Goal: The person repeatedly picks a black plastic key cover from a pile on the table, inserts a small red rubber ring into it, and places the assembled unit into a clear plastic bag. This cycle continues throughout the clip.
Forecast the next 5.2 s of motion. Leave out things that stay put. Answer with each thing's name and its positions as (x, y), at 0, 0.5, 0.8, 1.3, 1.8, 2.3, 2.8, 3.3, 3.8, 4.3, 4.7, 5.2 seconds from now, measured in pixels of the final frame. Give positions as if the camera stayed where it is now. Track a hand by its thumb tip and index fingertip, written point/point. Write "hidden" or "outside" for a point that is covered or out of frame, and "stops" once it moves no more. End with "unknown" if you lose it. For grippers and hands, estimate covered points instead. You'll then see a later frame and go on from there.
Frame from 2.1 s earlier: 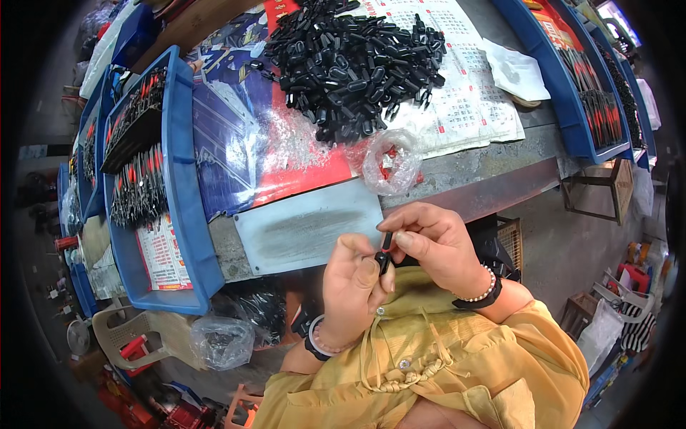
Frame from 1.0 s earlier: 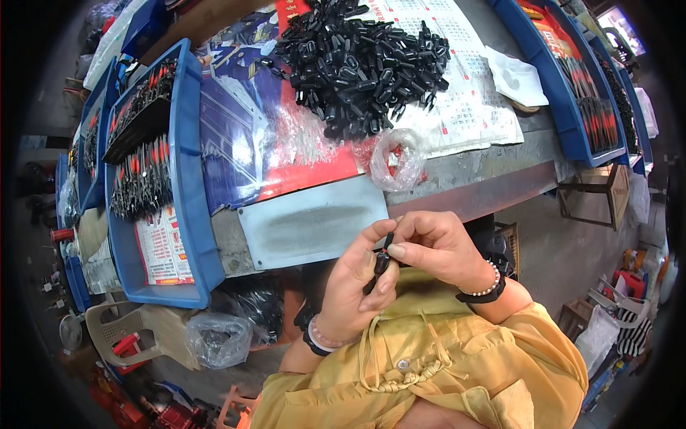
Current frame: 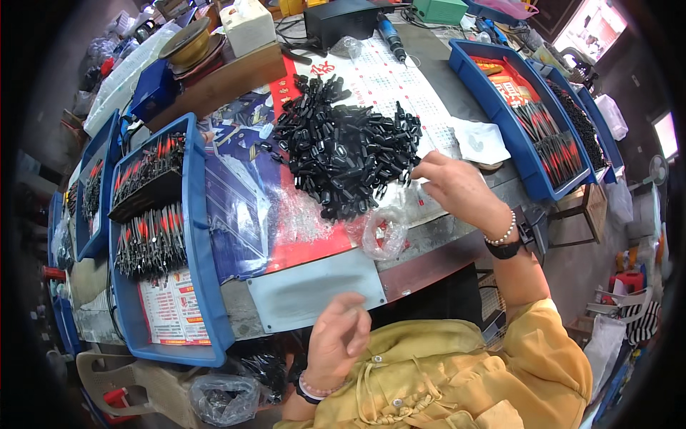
black plastic key cover: hidden hidden hidden hidden hidden hidden hidden hidden hidden (375, 314) (374, 319) (375, 331)
black plastic key cover: hidden (412, 189) (414, 290) (405, 300) (401, 308) (365, 300) (363, 303) (369, 305) (383, 300) (396, 301) (394, 303) (393, 307)
left hand: (348, 312)/(359, 296) (364, 312)/(379, 306) (381, 303)/(383, 280) (396, 306)/(396, 283) (402, 314)/(397, 296) (364, 311)/(368, 289) (364, 309)/(365, 294) (370, 313)/(369, 297) (383, 307)/(377, 290) (398, 314)/(388, 299) (398, 316)/(384, 302) (398, 321)/(381, 298)
right hand: (429, 182)/(422, 177) (419, 197)/(418, 186) (422, 298)/(413, 281) (419, 301)/(411, 289) (416, 296)/(413, 289) (382, 236)/(387, 235) (379, 248)/(378, 242) (381, 233)/(385, 227) (401, 250)/(393, 248) (401, 269)/(392, 267) (403, 290)/(396, 286) (401, 306)/(406, 297)

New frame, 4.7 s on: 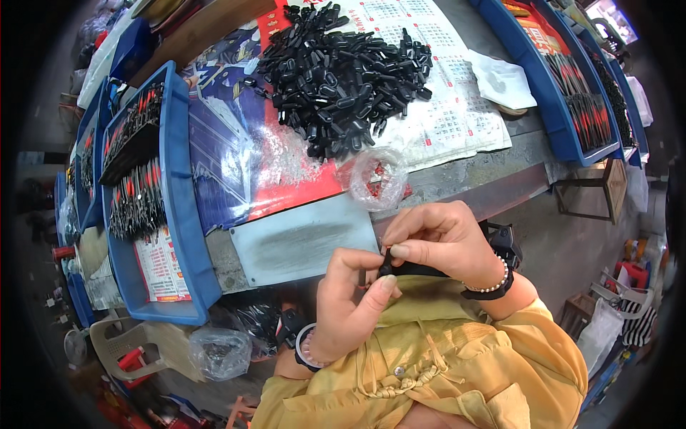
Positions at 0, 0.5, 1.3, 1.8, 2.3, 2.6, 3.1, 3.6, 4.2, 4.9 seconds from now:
black plastic key cover: (362, 280) (362, 294) hidden hidden hidden hidden hidden hidden hidden hidden
black plastic key cover: (386, 264) (384, 268) (371, 260) (366, 275) hidden hidden hidden hidden hidden hidden
black plastic key cover: hidden hidden hidden hidden hidden (397, 225) (392, 254) (373, 257) (373, 255) (378, 254)
small red rubber ring: hidden hidden (371, 260) (365, 280) hidden hidden hidden hidden hidden hidden
left hand: (390, 279)/(376, 260) (390, 285)/(372, 255) (374, 279)/(355, 257) (389, 272)/(371, 221) (345, 248)/(359, 237) (357, 253)/(365, 241) (381, 264)/(374, 257) (366, 269)/(368, 244) (364, 262)/(369, 244) (374, 265)/(367, 247)
right hand: (398, 249)/(390, 244) (394, 268)/(400, 260) (390, 264)/(385, 257) (385, 260)/(378, 253) (425, 100)/(427, 91) (405, 223)/(394, 210) (391, 265)/(374, 256) (387, 169)/(396, 168) (392, 178)/(384, 163) (399, 230)/(387, 227)

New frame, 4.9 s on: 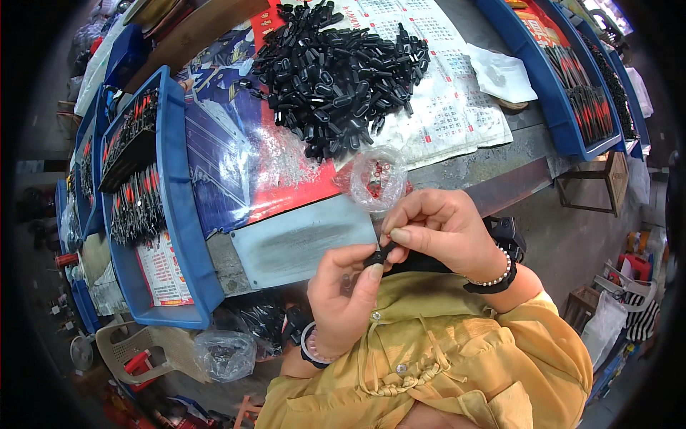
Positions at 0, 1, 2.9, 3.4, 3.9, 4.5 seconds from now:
black plastic key cover: hidden hidden hidden (404, 179) (386, 220) (355, 222)
small red rubber ring: (386, 235) (380, 256) hidden hidden hidden hidden
left hand: (375, 266)/(368, 247) (378, 280)/(366, 263) (306, 215)/(322, 245) (356, 225)/(360, 194) (381, 232)/(382, 205) (335, 219)/(358, 219)
right hand: (400, 230)/(387, 228) (398, 257)/(397, 247) (416, 106)/(413, 89) (432, 174)/(420, 166) (407, 207)/(400, 202) (362, 209)/(354, 196)

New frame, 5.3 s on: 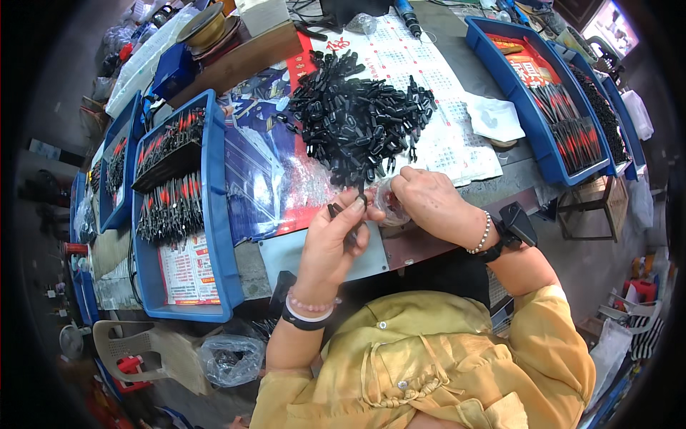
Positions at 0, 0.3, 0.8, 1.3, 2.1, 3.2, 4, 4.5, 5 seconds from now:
black plastic key cover: (362, 197) (371, 199) (396, 213) (395, 219) (370, 209) hidden hidden hidden hidden
black plastic key cover: hidden hidden hidden hidden hidden hidden (415, 163) (372, 227) (354, 202)
small red rubber ring: hidden hidden (392, 189) (392, 207) (371, 208) hidden hidden hidden hidden
left hand: (357, 202)/(364, 197) (365, 208)/(374, 203) (392, 223)/(397, 218) (391, 229)/(394, 227) (371, 220)/(364, 208) (373, 225)/(367, 204) (346, 228)/(361, 227) (374, 236)/(376, 223) (347, 203)/(358, 198)
right hand: (404, 200)/(404, 192) (405, 191)/(405, 186) (399, 187)/(394, 187) (402, 208)/(396, 204) (383, 215)/(380, 206) (376, 217)/(368, 208) (425, 175)/(414, 150) (387, 228)/(379, 225) (399, 198)/(397, 194)

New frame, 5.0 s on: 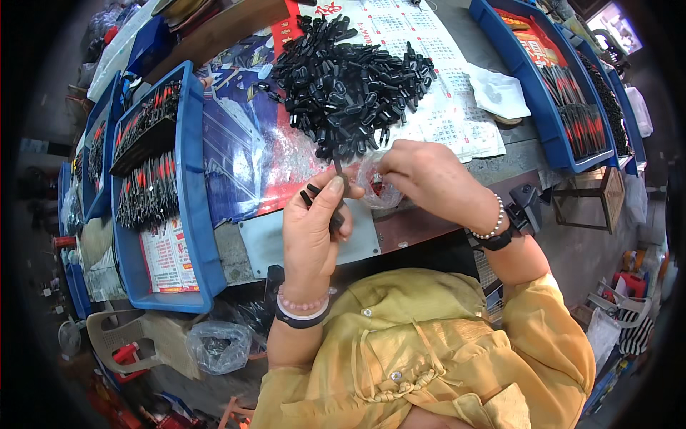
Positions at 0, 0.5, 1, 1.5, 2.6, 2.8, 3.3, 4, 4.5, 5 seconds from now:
black plastic key cover: (342, 178) (362, 179) (371, 176) (370, 204) (363, 212) (364, 212) (365, 203) (365, 201) (319, 215) hidden
small red rubber ring: hidden hidden hidden (376, 175) hidden hidden (366, 202) (366, 206) hidden hidden
left hand: (334, 179)/(347, 174) (353, 189)/(363, 181) (363, 195)/(372, 180) (362, 221)/(370, 209) (367, 227)/(355, 193) (366, 230)/(355, 203) (366, 221)/(355, 205) (363, 215)/(358, 205) (302, 214)/(325, 200) (326, 206)/(339, 216)
right hand: (393, 174)/(390, 170) (376, 187)/(381, 181) (394, 178)/(393, 171) (380, 169)/(377, 167) (366, 199)/(368, 190) (371, 203)/(369, 190) (379, 208)/(377, 199) (382, 208)/(375, 200) (405, 138)/(395, 129) (406, 195)/(395, 185)

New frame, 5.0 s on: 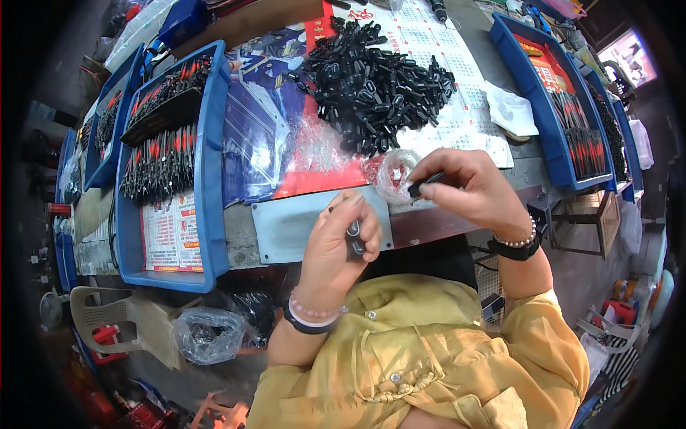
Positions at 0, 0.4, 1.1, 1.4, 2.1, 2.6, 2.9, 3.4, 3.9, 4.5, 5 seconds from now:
black plastic key cover: (423, 186) (385, 176) (363, 163) (368, 166) (391, 178) (394, 188) (404, 188) (395, 183) (390, 189) hidden hidden
small red rubber ring: hidden hidden hidden hidden (394, 162) (398, 178) (409, 179) (398, 176) (388, 195) hidden hidden
left hand: (350, 192)/(361, 204) (378, 175)/(377, 174) (356, 167)/(356, 160) (360, 171)/(359, 165) (381, 189)/(381, 180) (388, 200)/(386, 185) (402, 203)/(400, 175) (389, 199)/(386, 174) (380, 201)/(378, 193) (221, 328)/(219, 318) (203, 340)/(214, 327)
right hand: (427, 190)/(417, 180) (392, 161)/(386, 167) (392, 178)/(396, 176) (397, 175)/(398, 169) (402, 158)/(397, 162) (409, 181)/(404, 171) (414, 187)/(421, 180) (416, 184)/(413, 174) (404, 201)/(401, 193) (271, 325)/(260, 314) (261, 356)/(237, 347)

